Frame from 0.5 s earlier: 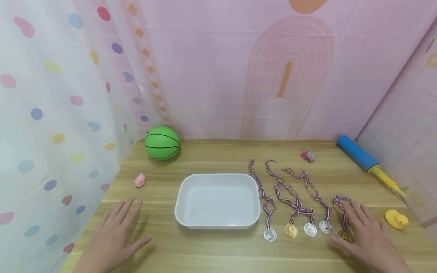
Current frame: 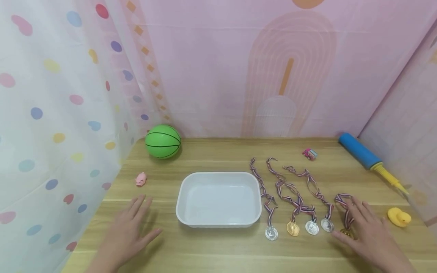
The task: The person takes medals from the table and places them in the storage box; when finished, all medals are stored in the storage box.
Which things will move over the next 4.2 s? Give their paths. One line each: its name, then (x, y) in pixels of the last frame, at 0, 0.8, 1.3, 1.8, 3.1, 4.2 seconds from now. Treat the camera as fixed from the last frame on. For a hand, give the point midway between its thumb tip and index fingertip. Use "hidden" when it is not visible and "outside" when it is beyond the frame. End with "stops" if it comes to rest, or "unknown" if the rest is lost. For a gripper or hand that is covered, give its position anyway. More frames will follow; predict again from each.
gold medal with striped ribbon: (346, 234) (346, 234) (346, 232) (351, 227) (361, 185) (293, 149)
left hand: (149, 211) (172, 190) stops
right hand: (327, 213) (336, 225) (332, 228) (335, 225) (349, 177) (284, 140)

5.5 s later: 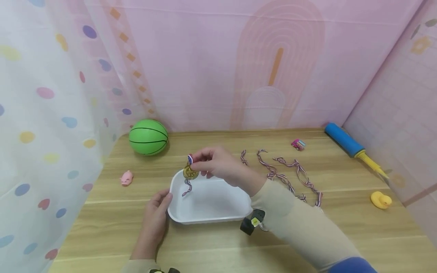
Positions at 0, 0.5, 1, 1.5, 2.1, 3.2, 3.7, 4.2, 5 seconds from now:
gold medal with striped ribbon: (190, 172) (228, 180) (219, 200) (212, 212) stops
right hand: (182, 166) (217, 174) (210, 195) (204, 205) (207, 205) (245, 184) (308, 199) (305, 205) (306, 207)

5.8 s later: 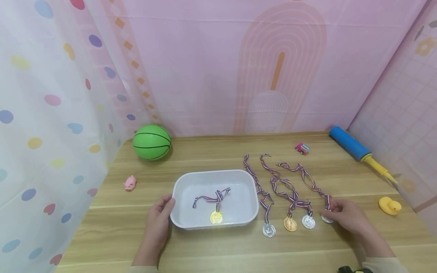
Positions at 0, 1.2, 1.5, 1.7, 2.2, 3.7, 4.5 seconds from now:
silver medal with striped ribbon: (328, 217) (328, 213) (329, 210) (330, 207) (334, 195) (307, 158) (270, 159)
right hand: (313, 212) (313, 206) (313, 203) (315, 199) (319, 185) (294, 144) (258, 145)

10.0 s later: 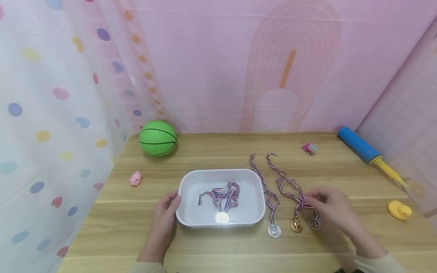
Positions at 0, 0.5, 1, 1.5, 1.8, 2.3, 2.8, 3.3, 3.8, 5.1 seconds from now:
silver medal with striped ribbon: (315, 224) (315, 224) (315, 224) (316, 224) (316, 223) (320, 227) (325, 214) (337, 190) (333, 185) (228, 173)
right hand: (291, 197) (304, 216) (300, 218) (302, 220) (300, 219) (302, 220) (307, 202) (318, 178) (315, 173) (213, 165)

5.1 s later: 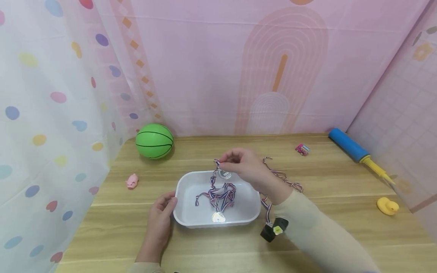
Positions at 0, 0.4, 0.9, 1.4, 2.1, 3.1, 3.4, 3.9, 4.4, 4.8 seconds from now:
silver medal with striped ribbon: (225, 172) (204, 172) (219, 187) (220, 202) (217, 214) stops
right hand: (210, 165) (192, 166) (207, 180) (211, 195) (209, 207) (211, 209) (210, 209) (225, 195) (278, 207) (285, 216)

